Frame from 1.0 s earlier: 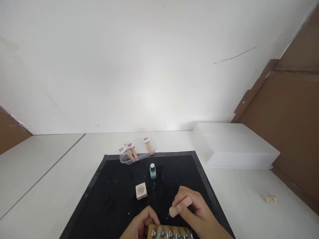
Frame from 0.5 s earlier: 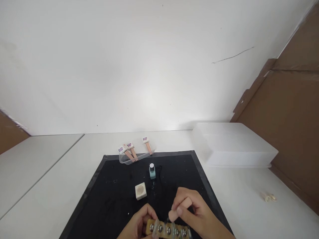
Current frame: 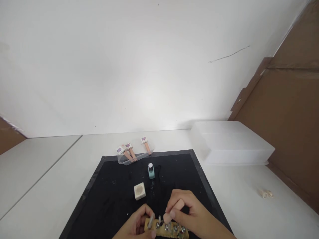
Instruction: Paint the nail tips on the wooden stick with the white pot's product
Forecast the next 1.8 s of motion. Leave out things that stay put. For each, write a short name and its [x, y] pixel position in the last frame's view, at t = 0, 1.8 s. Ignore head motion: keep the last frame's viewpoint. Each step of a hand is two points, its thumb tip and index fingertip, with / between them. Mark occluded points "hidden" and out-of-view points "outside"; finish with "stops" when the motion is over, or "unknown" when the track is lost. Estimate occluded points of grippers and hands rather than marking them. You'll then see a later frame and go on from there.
pink polish brush cap: [173, 211] [179, 201]
right hand: [167, 207]/[167, 215] [171, 196]/[176, 209]

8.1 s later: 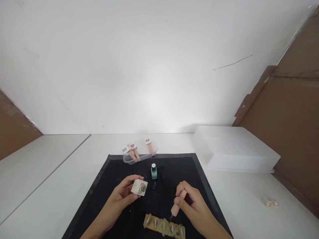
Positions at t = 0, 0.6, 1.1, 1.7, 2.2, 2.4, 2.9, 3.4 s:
white square polish pot: [140, 187] [140, 190] [143, 191] [145, 194] [148, 200] [148, 203] [144, 195] [142, 189]
pink polish brush cap: [178, 202] [173, 201] [169, 204] [168, 207] [167, 211] [167, 211] [170, 202] [172, 197]
left hand: [138, 191]/[141, 178] [137, 194]/[139, 175] [139, 196]/[141, 181] [141, 199]/[145, 183] [142, 210]/[147, 191] [143, 210]/[149, 193] [140, 199]/[144, 182] [142, 191]/[143, 179]
right hand: [173, 193]/[177, 203] [172, 204]/[178, 205] [169, 208]/[174, 207] [169, 209]/[175, 210] [169, 213]/[164, 213] [167, 216]/[162, 214] [169, 204]/[168, 205] [170, 195]/[170, 199]

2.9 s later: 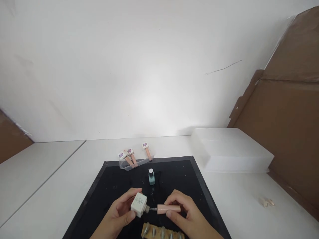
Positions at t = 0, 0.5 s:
white square polish pot: [139, 204] [138, 198]
left hand: [137, 208]/[141, 190] [138, 199]/[140, 187]
right hand: [166, 211]/[166, 213] [167, 202]/[167, 207]

